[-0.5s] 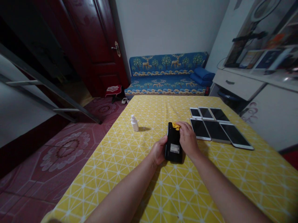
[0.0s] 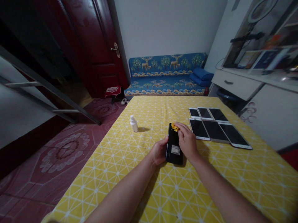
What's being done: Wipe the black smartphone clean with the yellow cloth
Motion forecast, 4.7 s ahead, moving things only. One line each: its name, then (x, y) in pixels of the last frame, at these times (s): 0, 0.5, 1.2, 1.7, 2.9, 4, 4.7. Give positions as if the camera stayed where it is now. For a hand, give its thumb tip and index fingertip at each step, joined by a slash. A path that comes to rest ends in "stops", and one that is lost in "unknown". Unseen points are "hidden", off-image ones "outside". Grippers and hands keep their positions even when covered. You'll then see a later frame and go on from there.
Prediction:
black smartphone: (175, 144) (173, 143) hidden hidden (172, 143) (175, 134) (175, 134)
yellow cloth: (175, 127) (168, 131) (165, 145) (165, 146) (184, 134) (189, 137) (177, 146)
right hand: (181, 130)/(173, 124) (175, 136)/(166, 132) (175, 149)/(163, 146) (175, 152)/(163, 149) (189, 140)/(183, 133) (183, 138)/(184, 133) (184, 148)/(173, 142)

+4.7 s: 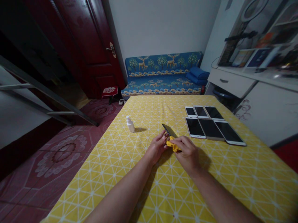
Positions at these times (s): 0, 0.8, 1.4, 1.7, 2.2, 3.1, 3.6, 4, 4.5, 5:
black smartphone: (171, 133) (173, 141) (170, 141) (170, 142) (170, 146) (172, 142) stops
yellow cloth: (173, 146) (186, 135) (184, 137) (185, 136) (184, 136) (185, 136) (181, 145) (182, 158) (179, 148) (173, 131)
left hand: (167, 136)/(168, 130) (170, 141)/(168, 132) (166, 140)/(165, 129) (166, 142)/(166, 132) (163, 142)/(165, 137) (175, 160)/(167, 135) (170, 166)/(170, 150) (172, 157)/(165, 138) stops
right hand: (180, 147)/(169, 142) (186, 134)/(185, 130) (185, 135)/(184, 133) (186, 135)/(185, 133) (184, 135)/(184, 134) (185, 135)/(185, 134) (187, 147)/(178, 140) (200, 165)/(180, 158) (193, 153)/(176, 149) (183, 134)/(170, 132)

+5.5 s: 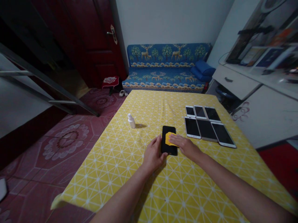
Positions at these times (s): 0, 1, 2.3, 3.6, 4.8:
yellow cloth: (170, 139) (168, 131) (167, 150) (167, 127) (180, 141)
right hand: (181, 144)/(167, 141) (177, 135)/(166, 132) (171, 152)/(158, 150) (174, 132)/(163, 128) (178, 152)/(178, 157)

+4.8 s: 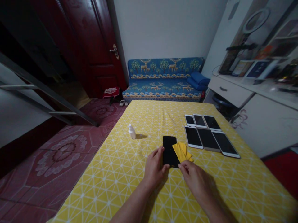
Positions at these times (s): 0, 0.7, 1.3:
left hand: (172, 165)/(164, 147) (172, 166)/(164, 148) (172, 169)/(167, 154)

